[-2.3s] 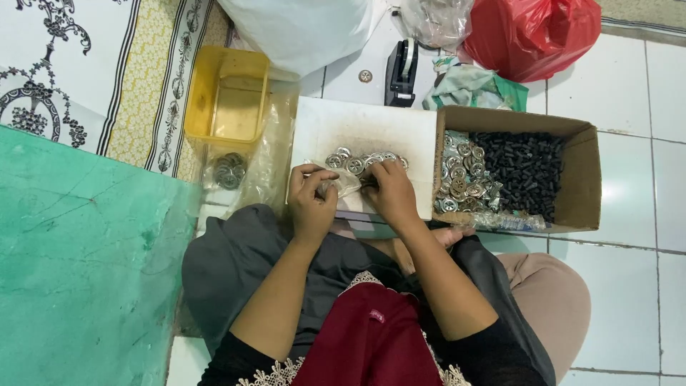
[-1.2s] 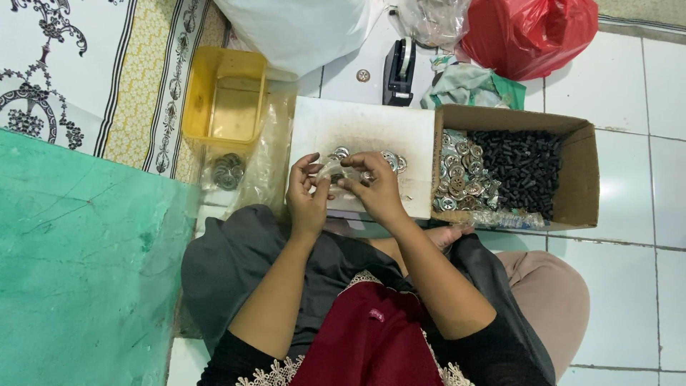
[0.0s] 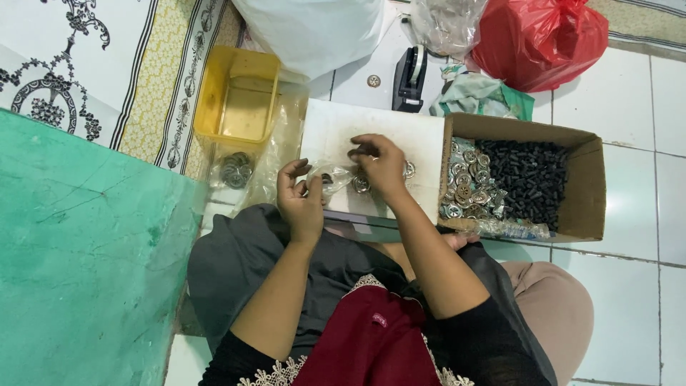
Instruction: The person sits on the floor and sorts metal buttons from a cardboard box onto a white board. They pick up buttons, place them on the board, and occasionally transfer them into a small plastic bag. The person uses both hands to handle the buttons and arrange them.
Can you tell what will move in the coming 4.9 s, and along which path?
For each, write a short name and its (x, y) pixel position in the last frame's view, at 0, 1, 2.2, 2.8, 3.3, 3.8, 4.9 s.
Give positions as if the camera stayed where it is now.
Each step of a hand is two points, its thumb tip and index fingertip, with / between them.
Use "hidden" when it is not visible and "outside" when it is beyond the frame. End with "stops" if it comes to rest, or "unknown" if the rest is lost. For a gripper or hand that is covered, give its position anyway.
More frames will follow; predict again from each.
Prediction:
small clear plastic bag: (332, 180) (338, 187) (337, 186) (344, 179) (349, 181) (348, 183) (344, 183)
small stack of metal buttons: hidden (361, 175) (345, 176) (354, 173) hidden hidden hidden
small stack of metal buttons: hidden hidden hidden hidden (378, 172) (377, 171) (391, 146)
left hand: (317, 176)/(304, 164) (323, 173)/(308, 163) (330, 171)/(316, 159) (340, 183)/(345, 184) (339, 185)/(349, 173) (340, 186)/(347, 171) (343, 180)/(338, 161)
right hand: (352, 160)/(353, 141) (363, 189)/(357, 166) (338, 182)/(343, 170) (361, 170)/(359, 146) (388, 191)/(374, 162) (385, 187)/(377, 171) (395, 150)/(399, 140)

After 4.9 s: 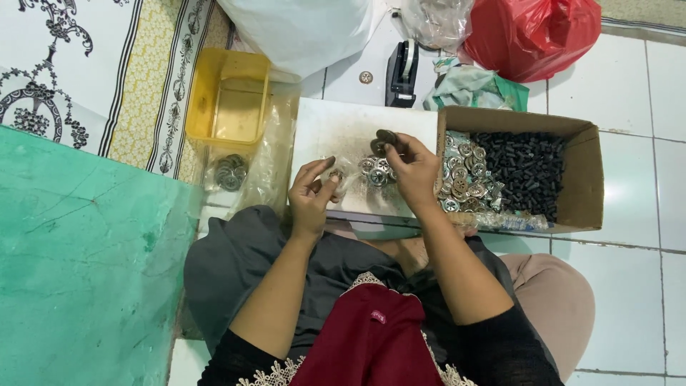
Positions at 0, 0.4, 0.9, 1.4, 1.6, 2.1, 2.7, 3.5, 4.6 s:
small clear plastic bag: (337, 181) (336, 184) (337, 178) (347, 178) (349, 180) (349, 181) (349, 182) (348, 178) (350, 174)
small stack of metal buttons: (384, 142) (343, 167) (346, 177) hidden hidden hidden hidden hidden hidden
small stack of metal buttons: hidden hidden hidden (389, 167) (387, 166) (399, 167) (361, 169) hidden hidden
right hand: (388, 146)/(392, 136) (345, 172)/(346, 161) (343, 189)/(342, 175) (398, 185)/(385, 162) (396, 182)/(385, 165) (407, 169)/(399, 158) (355, 169)/(364, 153) (378, 176)/(369, 159) (381, 165)/(384, 150)

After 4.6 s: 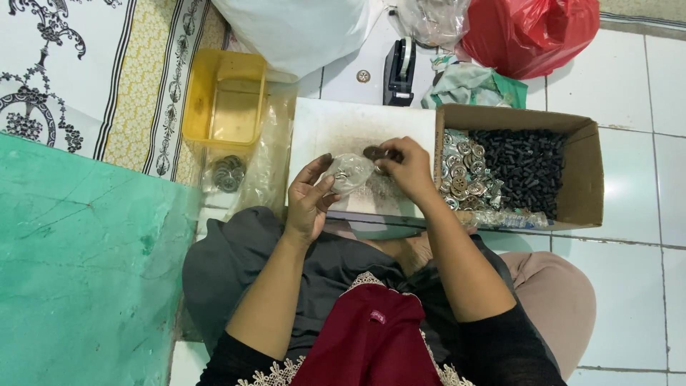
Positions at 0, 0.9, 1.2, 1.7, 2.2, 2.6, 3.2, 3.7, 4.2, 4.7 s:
small clear plastic bag: (347, 174) (341, 176) (345, 179) (347, 177) (345, 177) (346, 179) (348, 179) (346, 179) (361, 183) (395, 196)
small stack of metal buttons: (376, 153) (345, 173) (353, 174) hidden hidden hidden hidden hidden hidden hidden
small stack of metal buttons: hidden hidden hidden (388, 167) (390, 173) (389, 173) (383, 151) (347, 180) hidden hidden
left hand: (333, 177)/(327, 157) (334, 178)/(328, 157) (340, 180)/(333, 158) (334, 178)/(328, 158) (334, 179)/(328, 157) (335, 180)/(329, 158) (336, 179)/(331, 158) (337, 179)/(331, 158) (354, 188)/(358, 173) (380, 209)/(388, 206)
right hand: (378, 164)/(382, 149) (348, 178)/(352, 166) (360, 181)/(354, 165) (396, 168)/(391, 153) (397, 184)/(387, 172) (397, 184)/(387, 169) (385, 157)/(389, 147) (358, 174)/(354, 158) (380, 177)/(371, 163) (426, 187)/(412, 186)

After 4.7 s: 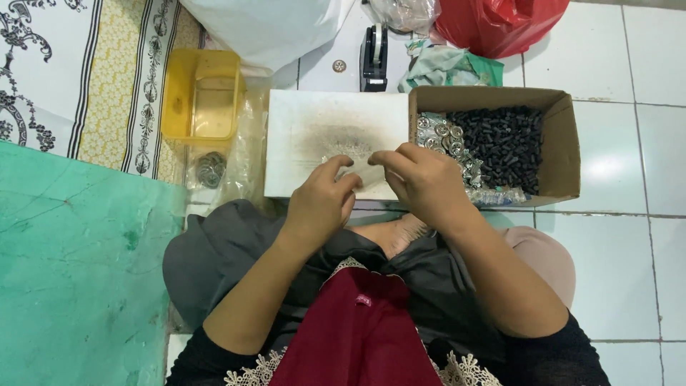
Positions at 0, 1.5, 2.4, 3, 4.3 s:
small clear plastic bag: (361, 175) (382, 193) (359, 173) (382, 165) (363, 159)
left hand: (349, 190)/(357, 187) (368, 193)/(367, 196) (372, 211)/(340, 162) (376, 225)/(368, 183) (356, 131)/(351, 130)
right hand: (389, 164)/(375, 164) (397, 185)/(398, 175) (373, 171)/(376, 166) (398, 139)/(403, 135) (376, 130)/(377, 122)

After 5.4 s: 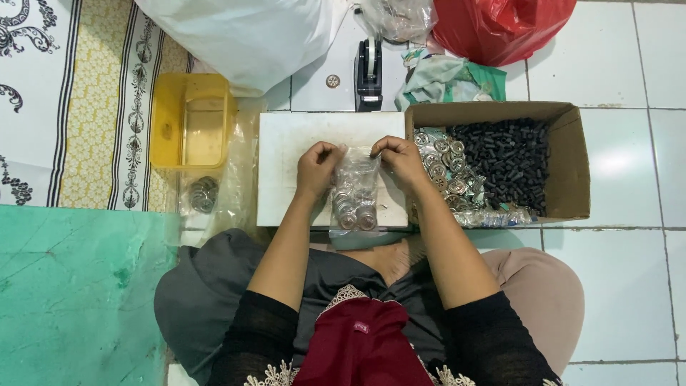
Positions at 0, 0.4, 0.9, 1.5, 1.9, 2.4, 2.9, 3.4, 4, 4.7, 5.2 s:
left hand: (343, 151)/(342, 154) (347, 162)/(336, 145) (342, 160)/(329, 139) (337, 178)/(348, 167) (335, 199)/(348, 175) (340, 197)/(348, 178) (345, 183)/(343, 181) (341, 181)/(341, 178) (336, 179)/(337, 176) stops
right hand: (381, 154)/(370, 148) (362, 157)/(376, 141) (362, 175)/(372, 137) (374, 175)/(358, 159) (355, 210)/(353, 182) (356, 213)/(354, 186) (362, 177)/(361, 169) (385, 80)/(384, 76) (370, 86)/(379, 87) (371, 93)/(383, 90) (372, 99)/(386, 94)

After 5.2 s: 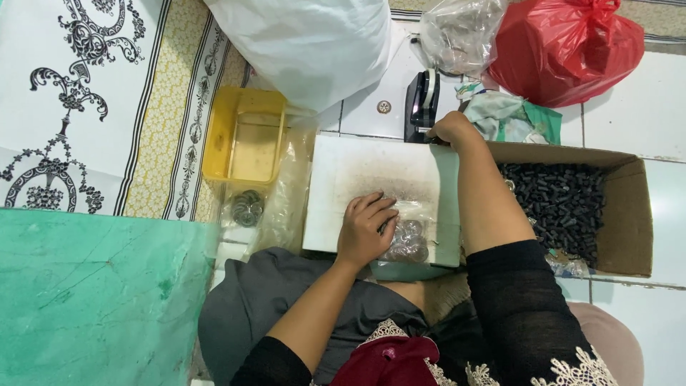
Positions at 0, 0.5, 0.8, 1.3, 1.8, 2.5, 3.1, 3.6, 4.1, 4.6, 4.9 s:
piece of clear tape: (426, 131) (425, 131) (424, 132) (424, 131) (432, 162) (411, 223) (406, 217) (407, 217) (406, 211) stops
right hand: (430, 134)/(444, 130) (427, 141)/(444, 134) (427, 139)/(441, 134) (432, 144)/(438, 144) (438, 163)/(441, 161) (414, 224)/(410, 226) (411, 218)/(410, 216) (416, 218)/(411, 213) (411, 214)/(415, 206) (414, 204)/(420, 198) (419, 204)/(423, 191)

